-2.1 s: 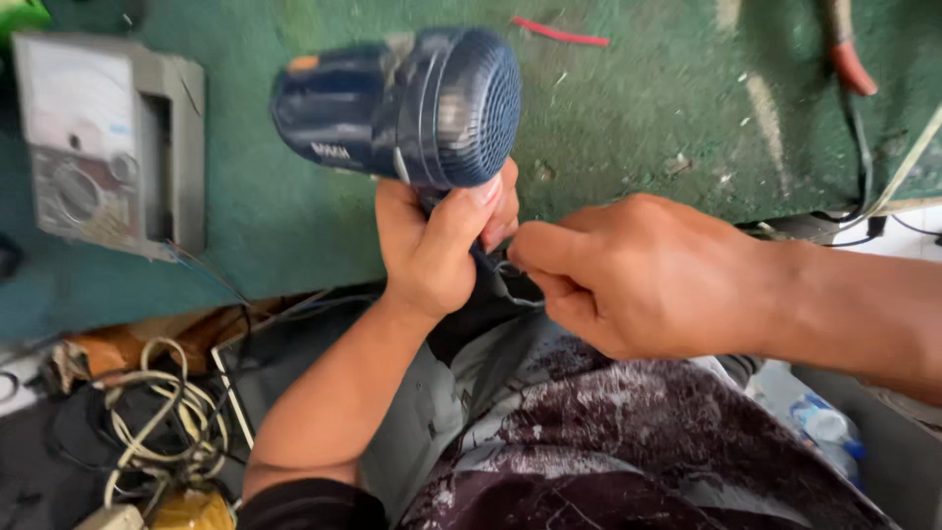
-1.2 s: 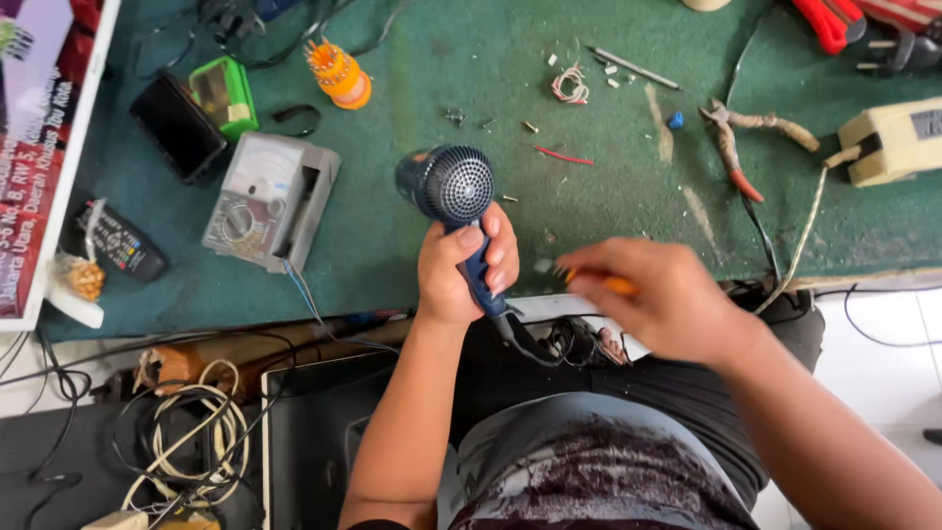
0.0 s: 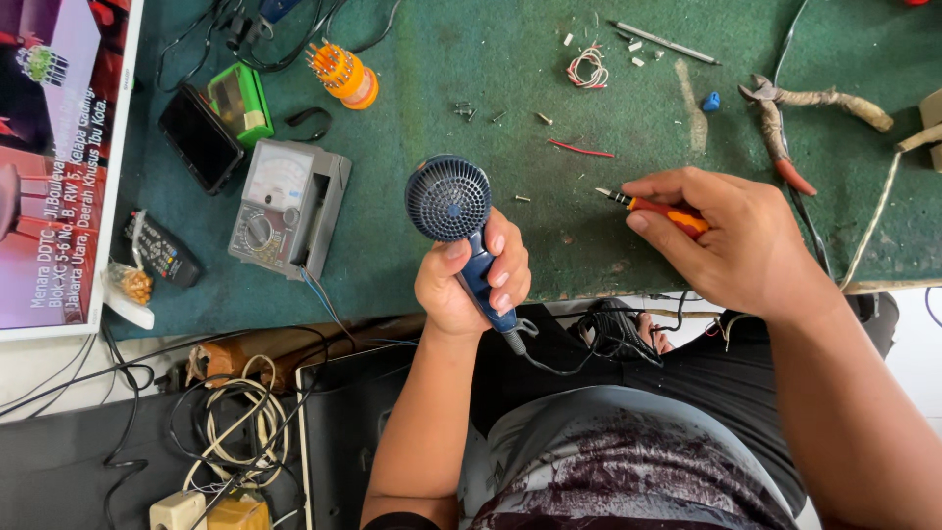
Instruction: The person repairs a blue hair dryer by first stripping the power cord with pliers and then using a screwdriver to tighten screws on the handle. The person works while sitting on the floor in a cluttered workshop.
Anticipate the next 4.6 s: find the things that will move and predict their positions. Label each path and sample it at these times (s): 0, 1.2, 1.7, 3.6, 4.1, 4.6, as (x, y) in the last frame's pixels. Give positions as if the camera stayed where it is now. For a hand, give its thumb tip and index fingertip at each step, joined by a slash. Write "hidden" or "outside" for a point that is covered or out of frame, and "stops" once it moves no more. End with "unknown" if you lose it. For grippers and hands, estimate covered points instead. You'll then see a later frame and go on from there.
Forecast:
blue Bosch hair dryer: (459, 228) (448, 209) (449, 209) (442, 203) (441, 223) (455, 224)
red and orange screwdriver: (662, 215) (668, 204) (668, 208) (623, 185) stops
left hand: (469, 257)/(495, 259) (456, 226)/(487, 232) (456, 229)/(487, 232) (458, 224)/(484, 227) (446, 246)/(488, 238) (462, 248)/(495, 244)
right hand: (640, 227)/(635, 199) (655, 205)/(665, 185) (644, 219)/(653, 193) outside unknown

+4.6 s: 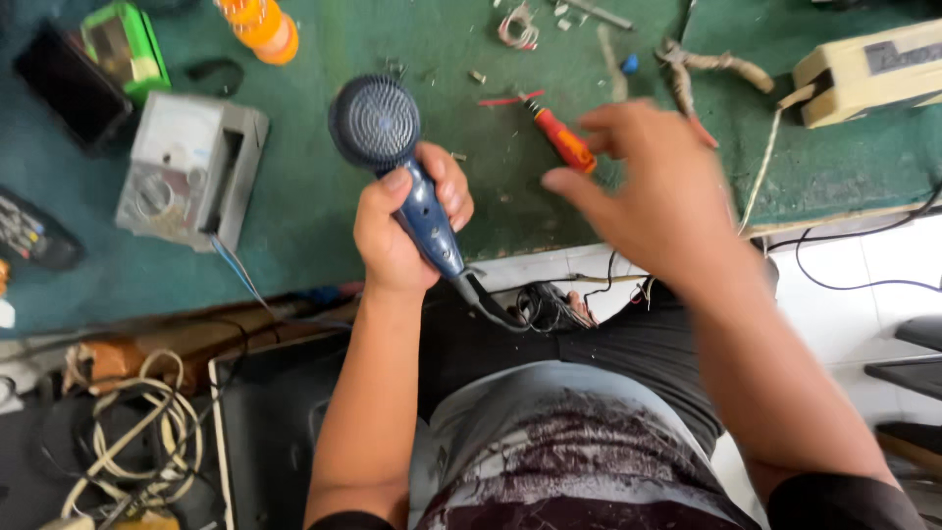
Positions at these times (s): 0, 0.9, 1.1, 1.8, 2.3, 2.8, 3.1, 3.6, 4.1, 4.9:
blue Bosch hair dryer: (396, 165) (416, 161) (419, 158) (427, 162) (430, 164) (433, 160) (435, 159) (438, 162) (433, 149) (438, 149)
red and orange screwdriver: (561, 137) (651, 197) (681, 192) (552, 240) (514, 240) (496, 223) (521, 231) (517, 236) (484, 213) (542, 225)
left hand: (405, 189)/(439, 189) (415, 186)/(454, 189) (420, 184)/(457, 188) (434, 187)/(467, 188) (437, 191)/(469, 189) (456, 194)/(477, 189) (459, 197)/(481, 191) (473, 195)/(481, 218) (470, 185)/(473, 213) (443, 174)/(468, 185)
right hand: (559, 181)/(597, 147) (632, 192)/(664, 199) (657, 189)/(661, 191) (537, 260)/(545, 234) (508, 253)/(512, 232) (513, 246)/(513, 237) (511, 250)/(508, 220) (500, 244)/(507, 237) (506, 234)/(497, 222) (517, 237)/(520, 224)

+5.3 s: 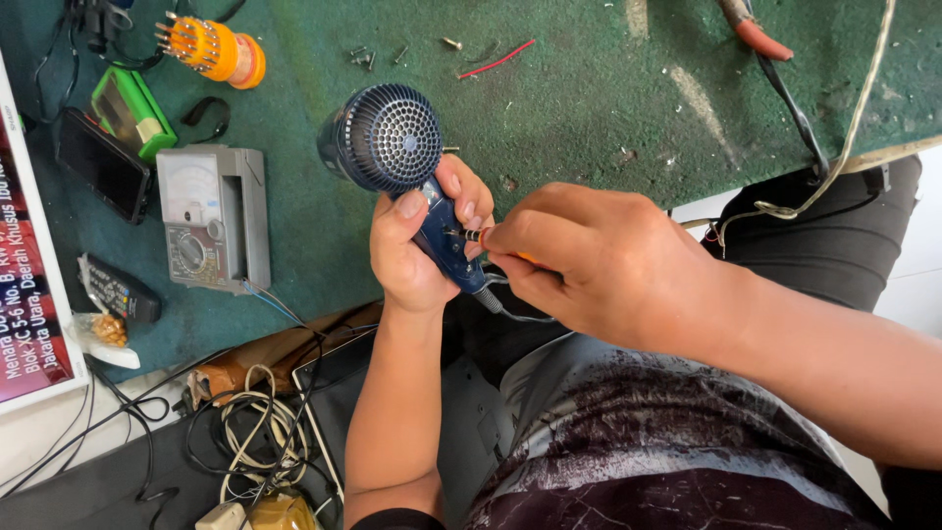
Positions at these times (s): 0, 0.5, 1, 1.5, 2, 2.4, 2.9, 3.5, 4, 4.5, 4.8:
blue Bosch hair dryer: (408, 174) (404, 173) (404, 175) (391, 165) (380, 149) (374, 168) (396, 157) (312, 134) outside outside outside
red and orange screwdriver: (508, 246) (470, 237) (488, 236) (502, 228) (515, 205) (526, 184) (538, 205) (530, 104) outside outside outside
left hand: (420, 206)/(457, 202) (427, 210)/(458, 204) (447, 215)/(475, 230) (436, 197)/(452, 225) (428, 178)/(445, 226) (405, 172)/(426, 171) (477, 194)/(472, 167) (345, 158)/(384, 133) outside outside outside
right hand: (503, 259)/(496, 253) (497, 261)/(481, 236) (502, 245)/(500, 241) (488, 249)/(494, 240) (496, 251)/(465, 217) (511, 217)/(501, 184) (529, 232)/(514, 198) (538, 143)/(531, 122) outside outside outside

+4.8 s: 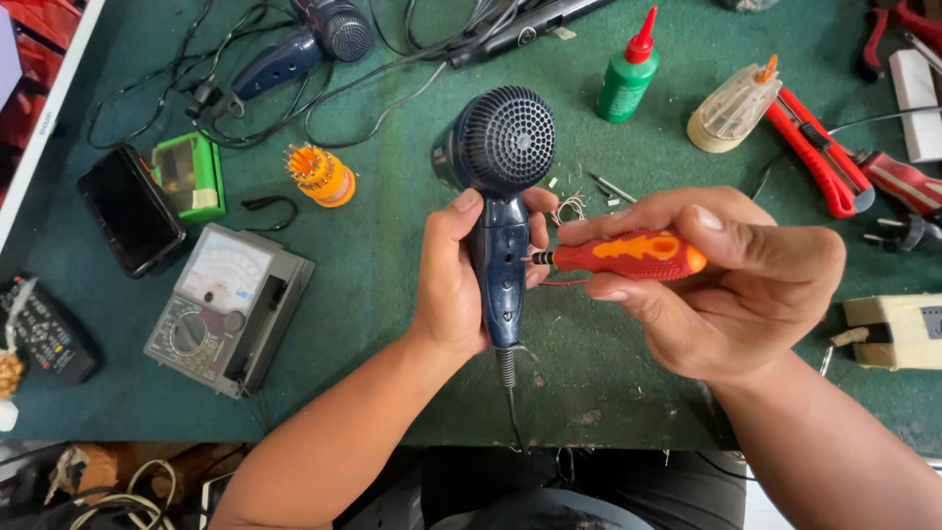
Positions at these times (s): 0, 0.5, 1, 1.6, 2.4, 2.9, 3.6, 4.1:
blue Bosch hair dryer: (499, 188) (510, 200) (513, 203) (515, 204) (512, 204) (511, 207) (496, 182) (487, 165)
red and orange screwdriver: (626, 255) (628, 234) (619, 241) (647, 215) (649, 227) (622, 246) (563, 249) (566, 227)
left hand: (473, 205)/(554, 212) (488, 211)/(559, 224) (490, 211)/(557, 224) (498, 207)/(561, 230) (488, 211)/(555, 229) (491, 214)/(553, 230) (480, 194)/(539, 208) (473, 179)/(529, 190)
right hand: (604, 305)/(713, 223) (586, 291)/(653, 193) (572, 307)/(652, 227) (583, 282)/(655, 196) (581, 305)/(665, 219) (571, 307)/(626, 242) (592, 291)/(616, 255) (578, 258)/(617, 225)

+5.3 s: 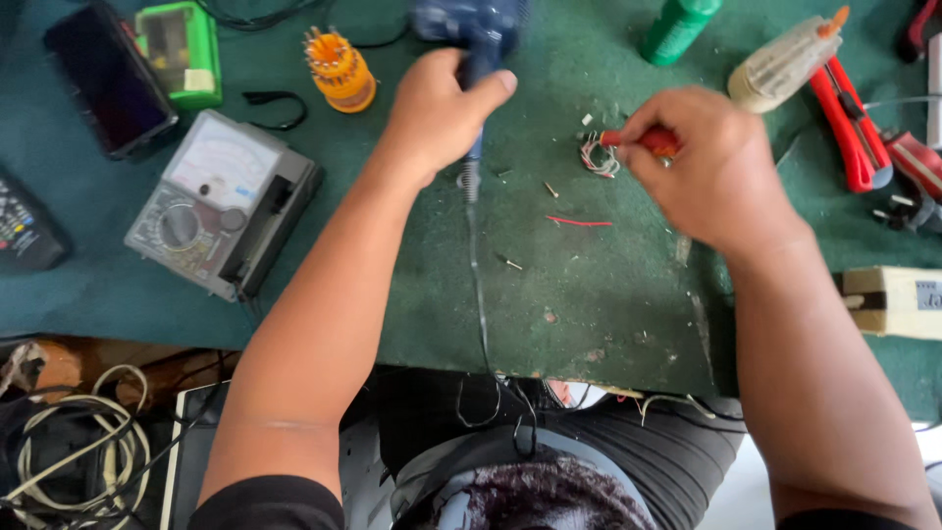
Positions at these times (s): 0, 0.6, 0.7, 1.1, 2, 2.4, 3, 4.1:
red and orange screwdriver: (648, 140) (630, 173) stops
dark blue hair dryer with hanging loop: outside outside outside outside outside (492, 9) (473, 9) (461, 36)
left hand: (507, 84)/(480, 108) outside outside outside outside (464, 82)/(549, 38) (493, 108)/(530, 36) (505, 130)/(533, 45)
right hand: (633, 153)/(632, 149) (488, 169)/(499, 161) (483, 170)/(503, 170) (484, 177)/(503, 169) (656, 120)/(663, 103) (638, 142)/(647, 131) (591, 159)/(593, 139) (606, 154)/(607, 144)

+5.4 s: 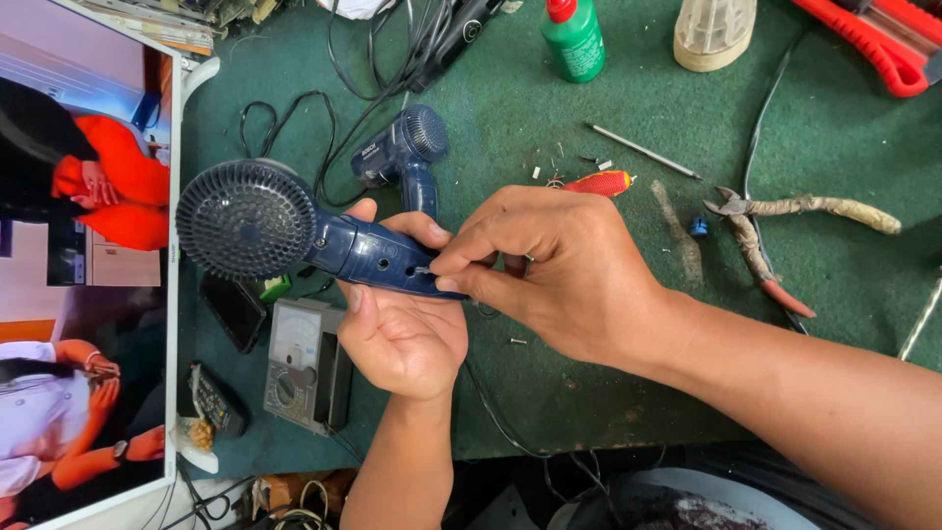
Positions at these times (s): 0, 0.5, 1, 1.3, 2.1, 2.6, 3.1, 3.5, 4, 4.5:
dark blue hair dryer with hanging loop: (306, 238) (320, 239) (358, 232) (385, 212) (381, 197) (397, 190) (371, 195) (326, 226) (280, 285) (270, 290)
left hand: (360, 301)/(372, 218) (377, 301)/(385, 221) (407, 297)/(403, 222) (411, 288)/(428, 214) (411, 284)/(444, 231) (424, 272)/(447, 231) (391, 263)/(438, 232) (363, 291)/(386, 221) (343, 329)/(348, 250) (339, 335)/(340, 260)
right hand: (443, 285)/(440, 282) (452, 286)/(442, 282) (466, 273)/(456, 277) (452, 292)/(464, 288) (453, 292)/(457, 280) (453, 292)/(460, 269) (445, 287)/(438, 274) (444, 285)/(451, 280) (442, 287)/(448, 280) (446, 287)/(438, 276)

